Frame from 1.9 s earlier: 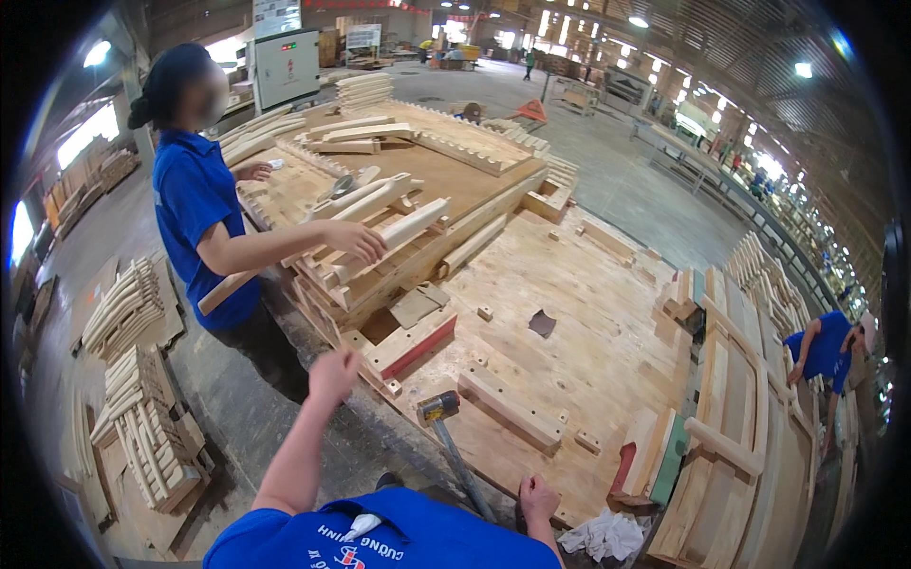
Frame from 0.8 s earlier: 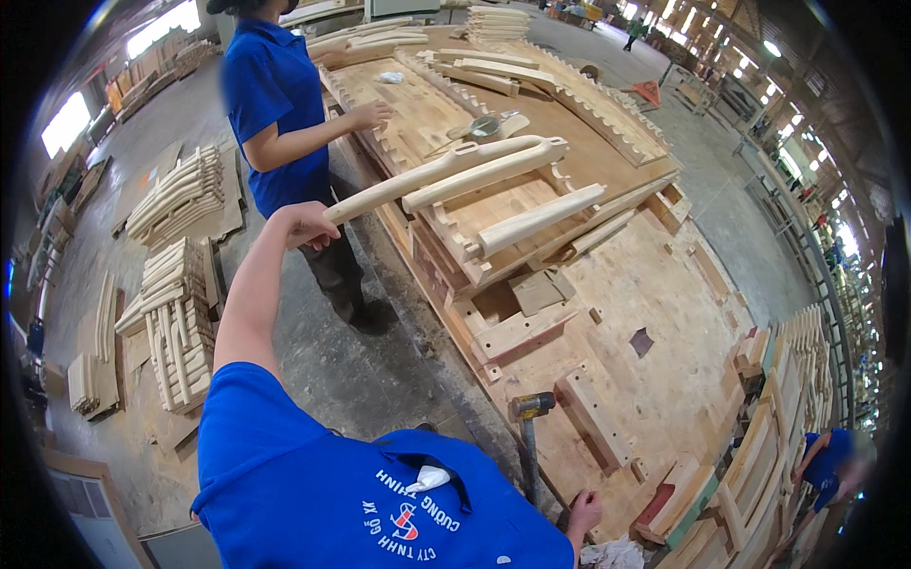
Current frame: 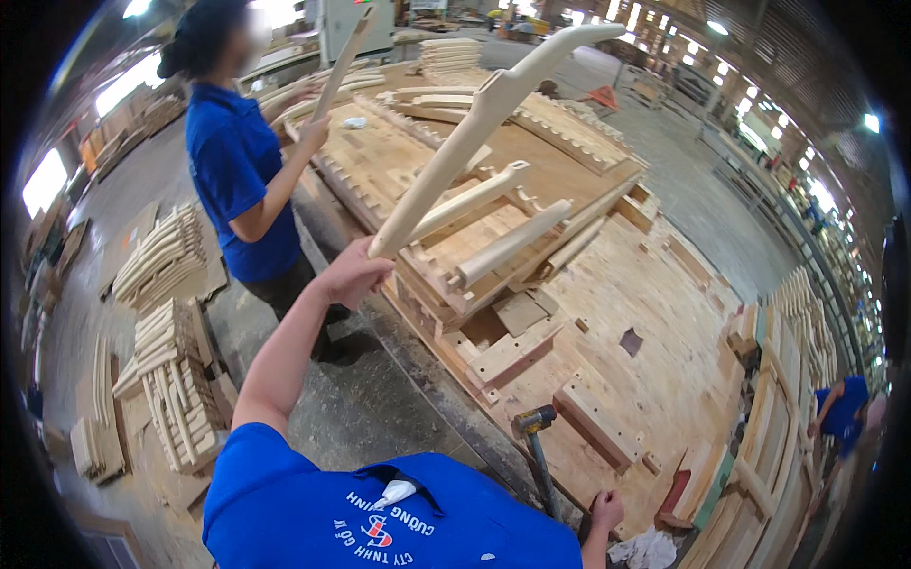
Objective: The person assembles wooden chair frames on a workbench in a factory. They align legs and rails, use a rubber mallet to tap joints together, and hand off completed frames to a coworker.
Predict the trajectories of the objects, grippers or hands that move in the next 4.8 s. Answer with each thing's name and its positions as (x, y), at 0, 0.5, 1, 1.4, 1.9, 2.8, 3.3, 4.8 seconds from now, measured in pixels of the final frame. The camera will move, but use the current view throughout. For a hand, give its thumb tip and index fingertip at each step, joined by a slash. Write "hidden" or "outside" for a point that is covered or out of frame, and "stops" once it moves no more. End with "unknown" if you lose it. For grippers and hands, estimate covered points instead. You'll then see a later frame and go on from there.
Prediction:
long curved wooden chair leg: (463, 142) (632, 184) (645, 233) (637, 234) (633, 231) (613, 220) (613, 232) (565, 343)
left hand: (394, 262)/(394, 254) (571, 259)/(574, 270) (606, 283)/(604, 289) (593, 291)/(595, 284) (589, 294)/(591, 290) (577, 293)/(576, 287) (574, 299)/(575, 292) (474, 410)/(475, 386)

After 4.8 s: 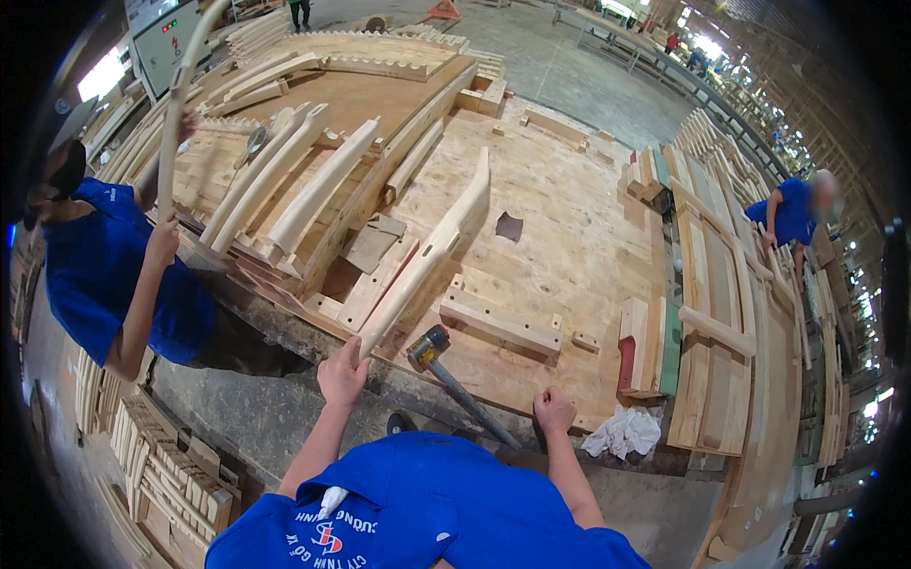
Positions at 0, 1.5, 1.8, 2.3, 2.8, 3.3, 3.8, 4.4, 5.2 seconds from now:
long curved wooden chair leg: (427, 259) (408, 290) (408, 290) (408, 290) (408, 290) (408, 290) (415, 275) (412, 278) (410, 282)
short wooden rail with tenons: (325, 184) (325, 184) (334, 163) (399, 206) (492, 269) (593, 222) (530, 265) (497, 294) (496, 296)
left hand: (367, 362)/(356, 339) (340, 236)/(322, 211) (323, 200)/(315, 182) (367, 206)/(389, 177) (474, 266)/(487, 241) (538, 334)/(546, 278) (367, 373)/(339, 349) (365, 377)/(345, 355) (362, 380)/(343, 356)
right hand: (541, 394)/(545, 399) (545, 394)/(549, 400) (542, 392)/(545, 397) (540, 389)/(544, 392) (518, 317)/(525, 304) (559, 263)/(563, 246) (547, 270)/(549, 271) (516, 294)/(517, 294) (513, 297)/(517, 298)

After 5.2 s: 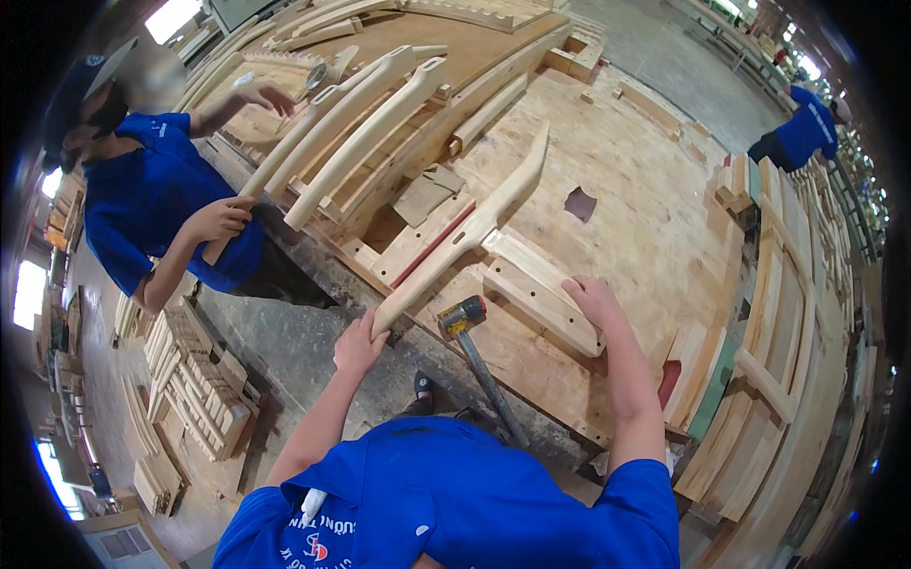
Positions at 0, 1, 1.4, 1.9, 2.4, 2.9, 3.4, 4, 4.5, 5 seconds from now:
shorter tapered wooden chair leg: (363, 142) (375, 124) (389, 76) (610, 267) (639, 416) (623, 415) (620, 414) (613, 418) stops
left hand: (386, 334)/(373, 306) (360, 164)/(348, 141) (370, 134)/(362, 115) (573, 367)/(567, 330) (569, 354)/(602, 308) (565, 341)/(598, 292) (563, 342)/(597, 290) (564, 340)/(597, 291) (565, 333)/(597, 291) (566, 330)/(600, 291)
right hand: (565, 283)/(570, 284) (474, 354)/(476, 354) (491, 389)/(489, 389) (516, 393)/(545, 369) (574, 480)/(583, 482) (565, 473)/(574, 472) (564, 468)/(572, 466) (559, 473)/(571, 473) (562, 477)/(576, 475) (558, 483)/(575, 480)

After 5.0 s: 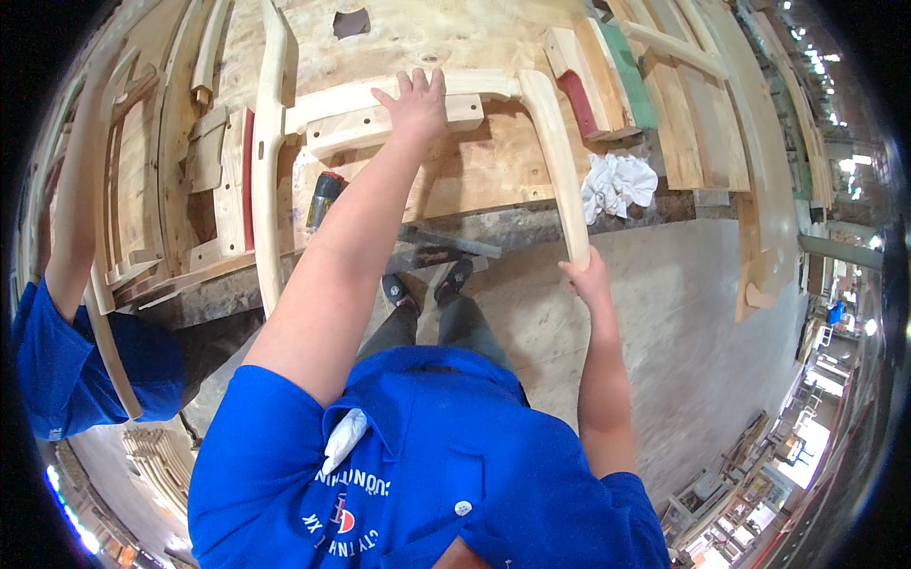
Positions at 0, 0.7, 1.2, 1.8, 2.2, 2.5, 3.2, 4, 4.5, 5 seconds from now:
short wooden rail with tenons: (399, 92) (400, 89) (393, 89) (392, 91) (385, 90) (382, 91) (377, 93) (355, 94) stops
shorter tapered wooden chair leg: (561, 166) (563, 171) (560, 173) (552, 172) (542, 174) (534, 176) (534, 185) (522, 168) stops
rubber mallet: (332, 206) (332, 206) (332, 206) (332, 206) (332, 206) (332, 206) (332, 206) (339, 217) (298, 133) (299, 131)
left hand: (438, 126)/(437, 68) (443, 104)/(445, 70) (448, 104)/(444, 66) (452, 127)/(432, 68) (446, 133)/(425, 71) (443, 133)/(422, 71) (426, 140)/(408, 91) (299, 308)/(268, 292) stops
right hand: (563, 264)/(575, 248) (571, 277)/(576, 264) (575, 273)/(577, 257) (560, 278)/(561, 263) (547, 283)/(548, 265) (540, 285)/(541, 267) (554, 266)/(570, 246) (437, 239)/(442, 228) (387, 141)/(398, 162) (390, 147)/(399, 164)

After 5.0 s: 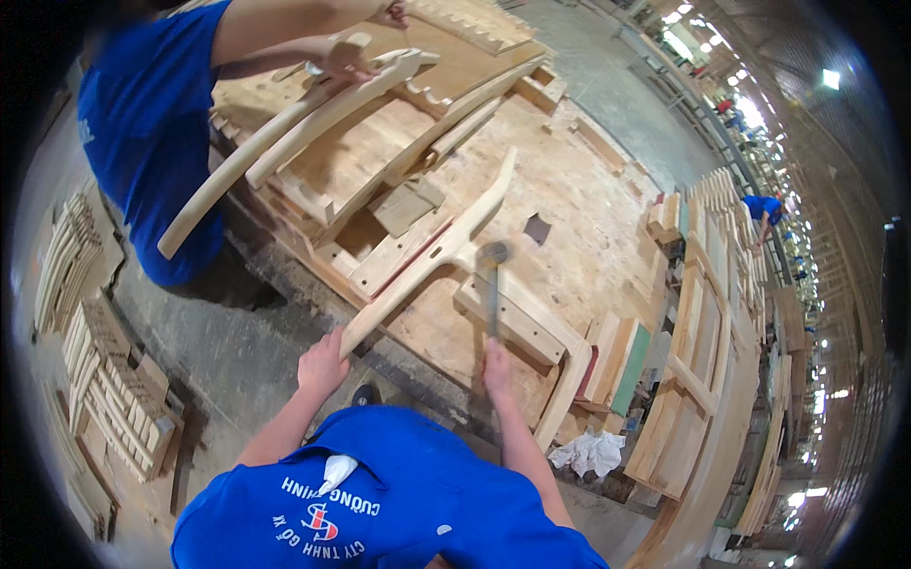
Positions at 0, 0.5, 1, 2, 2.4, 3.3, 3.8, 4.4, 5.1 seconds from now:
long curved wooden chair leg: (426, 265) (430, 264) (419, 261) (419, 257) (418, 259) (418, 266) (432, 191) (554, 82) (458, 208)
short wooden rail with tenons: (527, 302) (527, 302) (527, 302) (527, 302) (527, 302) (519, 297) (603, 296) (628, 216) (619, 328)
shorter tapered wooden chair leg: (561, 400) (561, 400) (561, 400) (561, 400) (561, 400) (554, 420) (652, 418) (748, 324) (618, 442)
rubber mallet: (492, 292) (549, 290) (657, 366) (603, 358) (483, 364) (462, 369) stops
left hand: (344, 363)/(338, 330) (346, 361)/(341, 330) (339, 362)/(332, 330) (339, 360)/(331, 326) (342, 361)/(334, 330) (335, 375)/(327, 347) (316, 236)/(360, 192) outside (340, 238)/(358, 219)
right hand: (502, 337)/(493, 348) (519, 342)/(502, 350) (587, 358)/(557, 344) (543, 389)/(523, 392) (484, 428)/(490, 432) (536, 465)/(537, 462) (664, 510)/(669, 467) (810, 366)/(795, 350) (586, 461)/(570, 453)

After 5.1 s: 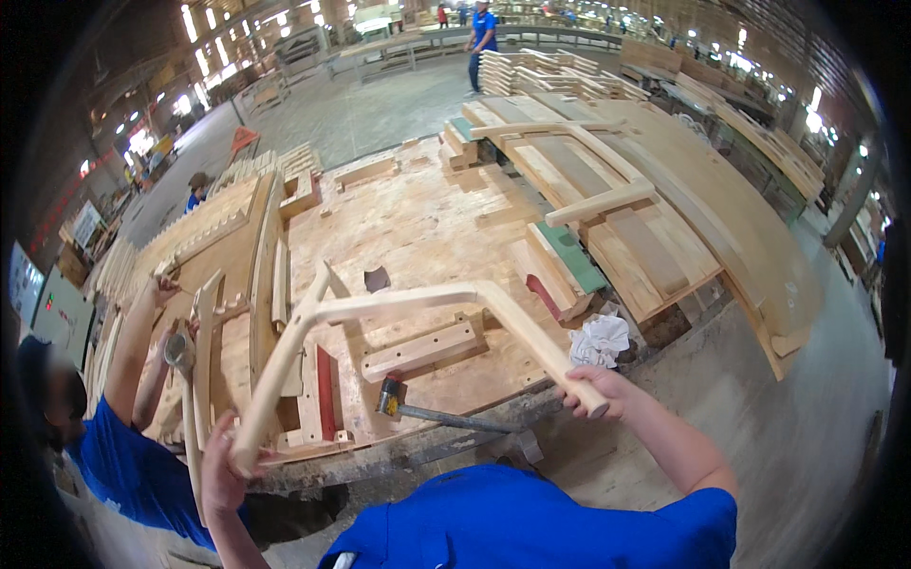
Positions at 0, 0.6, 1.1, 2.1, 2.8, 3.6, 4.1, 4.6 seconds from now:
long curved wooden chair leg: (289, 346) (317, 377) (315, 366) (635, 220) (641, 204) (620, 199) (587, 161) (574, 154)
short wooden rail with tenons: (396, 299) (405, 318) (401, 290) (735, 270) (706, 246) (695, 237) (653, 191) (646, 186)
shorter tapered wooden chair leg: (538, 343) (534, 358) (545, 326) (766, 399) (732, 347) (720, 337) (671, 263) (656, 262)
left hand: (223, 433)/(235, 415) (328, 488)/(320, 487) (332, 478)/(326, 483) (569, 272)/(553, 263) (470, 405)/(470, 404) (501, 428)/(502, 426) (471, 441)/(472, 439) (456, 461)/(456, 459)
right hand: (568, 372)/(555, 379) (558, 406)/(547, 411) (572, 406)/(550, 396) (717, 466)/(716, 445) (694, 384)/(690, 380) (687, 368)/(683, 367) (633, 273)/(629, 278) (615, 316)/(600, 325)

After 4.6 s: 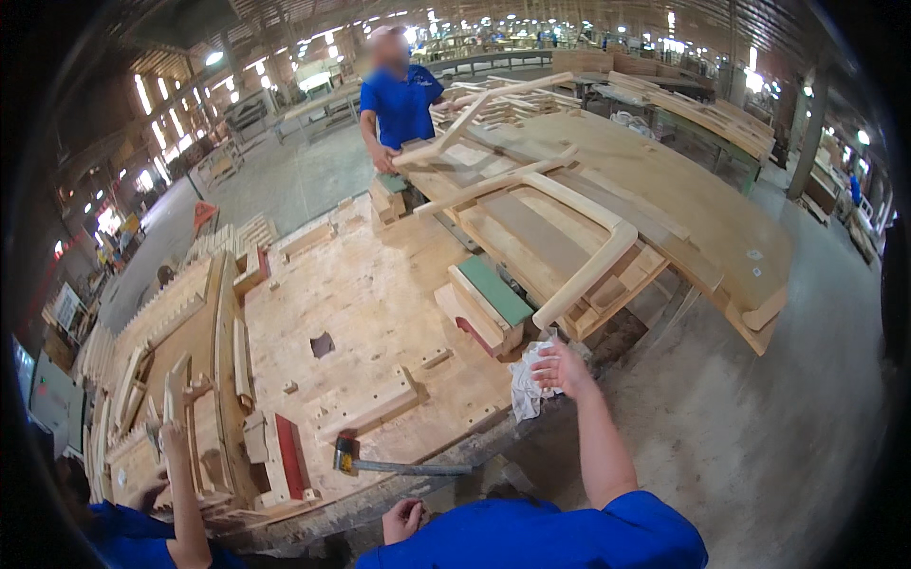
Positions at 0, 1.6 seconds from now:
right hand: (551, 341)/(540, 352) (476, 392)/(480, 393)

